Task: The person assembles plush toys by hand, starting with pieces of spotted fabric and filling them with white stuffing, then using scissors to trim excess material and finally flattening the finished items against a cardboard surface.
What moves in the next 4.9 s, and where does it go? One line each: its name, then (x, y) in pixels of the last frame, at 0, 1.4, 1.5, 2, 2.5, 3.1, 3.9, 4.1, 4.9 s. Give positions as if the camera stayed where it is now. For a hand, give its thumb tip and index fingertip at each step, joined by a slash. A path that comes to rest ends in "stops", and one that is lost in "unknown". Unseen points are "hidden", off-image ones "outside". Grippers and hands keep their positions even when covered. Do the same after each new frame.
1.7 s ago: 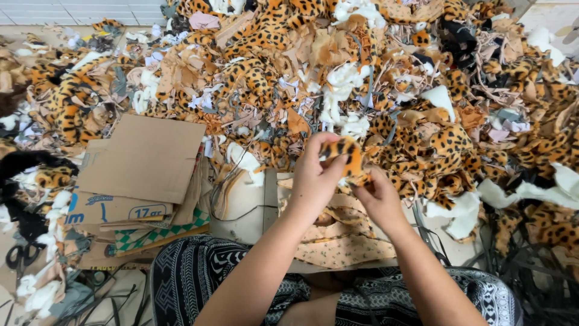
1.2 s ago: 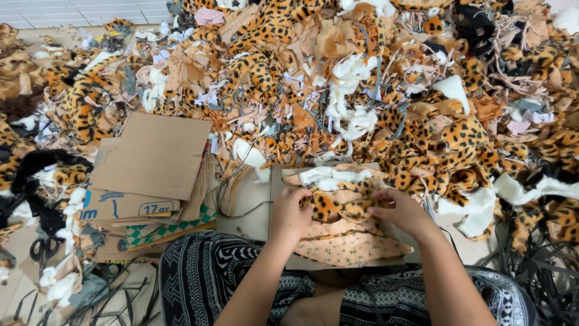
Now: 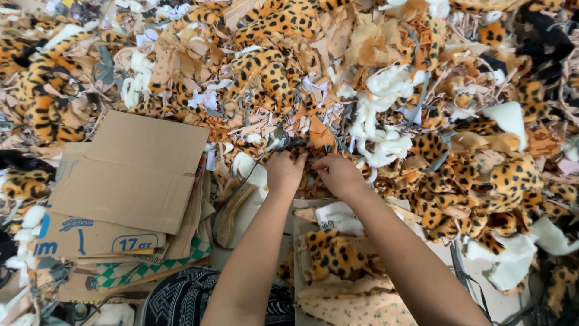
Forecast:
leopard-spotted fabric piece: (310, 170) (380, 255) (378, 256) (365, 259) (358, 273) (352, 299) stops
leopard-spotted fabric piece: hidden hidden hidden hidden hidden (280, 177) (282, 186) (280, 186) (353, 268)
left hand: (301, 154)/(293, 160) (394, 301)/(376, 218) (378, 288)/(371, 253) (344, 262)/(346, 250) (346, 270)/(351, 265) (280, 196)/(284, 189) (277, 195)/(271, 183) (279, 195)/(271, 185) (346, 254)/(347, 253)
right hand: (321, 170)/(317, 166) (388, 240)/(386, 225) (393, 247)/(388, 235) (398, 266)/(391, 255) (369, 268)/(357, 260) (286, 180)/(284, 160) (295, 179)/(288, 172) (293, 191)/(290, 180) (374, 238)/(366, 229)

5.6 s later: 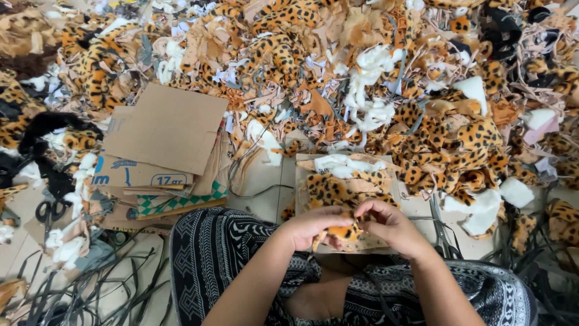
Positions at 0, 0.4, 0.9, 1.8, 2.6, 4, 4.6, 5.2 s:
leopard-spotted fabric piece: (342, 232) (352, 204) (342, 213) (335, 205) stops
left hand: (351, 221)/(353, 218) (357, 207)/(349, 198) (326, 213)/(328, 210) (325, 158)/(327, 158) (292, 153)/(294, 153) (294, 158)/(294, 160) (290, 145)/(292, 138) (293, 147)/(300, 148)
right hand: (362, 227)/(357, 216) (367, 207)/(364, 198) (360, 217)/(354, 215) (339, 162)/(335, 159) (309, 148)/(302, 141) (318, 176)/(312, 165) (326, 98)/(333, 72) (319, 135)/(313, 133)

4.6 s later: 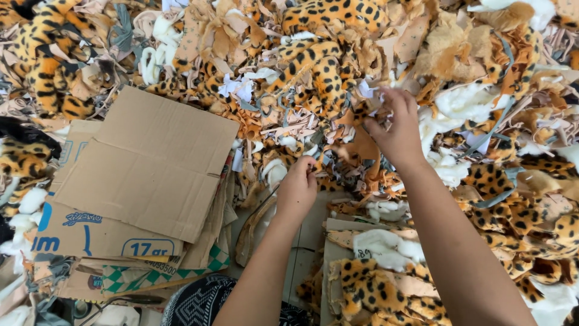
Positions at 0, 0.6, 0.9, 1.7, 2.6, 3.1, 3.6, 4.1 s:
white plush strip: hidden hidden hidden (345, 174) (334, 207) (464, 176) (575, 277) outside
tan plush scrap: hidden hidden hidden (328, 158) (336, 181) (314, 169) (318, 197) (291, 211)
left hand: (313, 175)/(315, 164) (315, 175)/(323, 175) (314, 176)/(320, 174) (334, 175)/(323, 179) (347, 186)/(333, 193) (324, 177)/(319, 170) (328, 209)/(323, 207) (302, 218)/(297, 205)
right hand: (369, 121)/(384, 88) (351, 164)/(342, 157) (358, 109)/(385, 91) (378, 176)/(359, 161) (349, 212)/(353, 181) (476, 150)/(468, 147) (544, 235)/(532, 214) outside

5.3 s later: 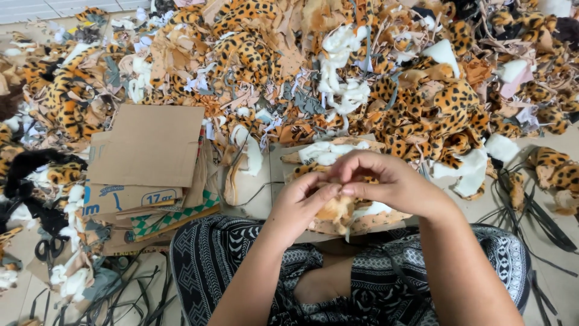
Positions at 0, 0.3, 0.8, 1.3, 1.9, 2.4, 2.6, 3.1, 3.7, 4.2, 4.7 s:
tan plush scrap: hidden hidden hidden (262, 195) hidden (331, 193) (321, 186) (305, 184) (326, 205) (315, 219) (315, 219)
long tan plush scrap: (342, 208) (340, 202) (377, 168) (351, 188) (352, 193) (353, 200) stops
left hand: (338, 184)/(339, 186) (336, 186)/(340, 188) (326, 184)/(335, 182) (303, 175)/(311, 164) (349, 178)/(357, 165) (319, 194)/(320, 188) (313, 188)/(312, 180) (339, 189)/(331, 173) (326, 209)/(327, 198) (333, 199)/(325, 177) (331, 205)/(331, 179)
right hand: (341, 191)/(338, 184) (341, 224)/(326, 178) (392, 152)/(396, 145) (361, 180)/(379, 170) (362, 200)/(345, 170) (355, 190)/(353, 174) (352, 187)/(350, 168) (337, 186)/(332, 176) (358, 198)/(355, 195) (330, 190)/(339, 169) (335, 193)/(346, 174)

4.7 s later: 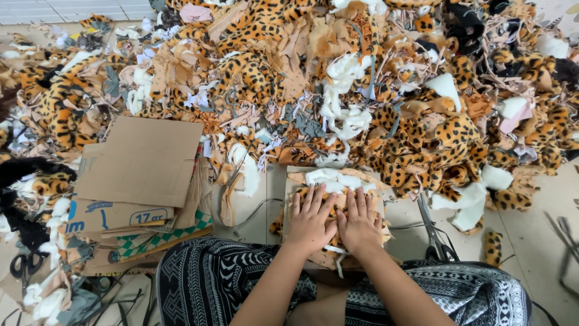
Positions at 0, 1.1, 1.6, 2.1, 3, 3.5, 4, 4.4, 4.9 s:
leopard-spotted fabric strip: hidden hidden hidden hidden (374, 73) (337, 160) (285, 148) hidden hidden
leopard-spotted fabric piece: hidden hidden hidden hidden hidden hidden (383, 133) (358, 104) (322, 106)
left hand: (334, 222)/(334, 195) (330, 208)/(324, 188) (329, 218)/(325, 197) (328, 206)/(323, 192) (332, 174)/(337, 167) (319, 161)/(324, 155) (273, 149)/(278, 140) (292, 137)/(294, 130) (298, 124)/(297, 132)
right hand: (338, 209)/(349, 191) (333, 201)/(339, 185) (330, 211)/(336, 191) (359, 179)/(356, 172) (389, 94)/(392, 74) (371, 147)/(354, 145) (380, 127)/(384, 127) (376, 88)/(374, 88) (393, 83)/(386, 72)

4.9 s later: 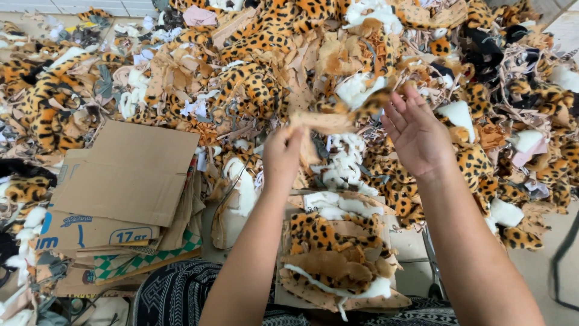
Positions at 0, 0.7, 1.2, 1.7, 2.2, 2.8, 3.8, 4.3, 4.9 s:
leopard-spotted fabric piece: (337, 118) (284, 165) (291, 173) stops
clump of white stuffing: (346, 145) (345, 136) (364, 101) (358, 125) (360, 127) (353, 127) (368, 124) (369, 129) (359, 121)
small white plush strip: hidden hidden hidden hidden hidden (343, 175) (449, 75) (439, 103) (369, 142)
left hand: (308, 133)/(306, 141) (307, 168)/(308, 161) (369, 145)/(345, 104) (336, 144)/(336, 138) (358, 144)/(354, 127) (325, 157)/(331, 149) (381, 158)/(369, 125) (379, 164)/(361, 118) (358, 165)/(357, 166)
right hand: (410, 100)/(403, 88) (348, 171)/(344, 164) (390, 111)/(396, 118) (357, 186)/(343, 182) (388, 121)/(382, 107) (341, 189)/(333, 191) (462, 94)/(470, 59) (461, 129)/(463, 89) (370, 166)/(366, 132)

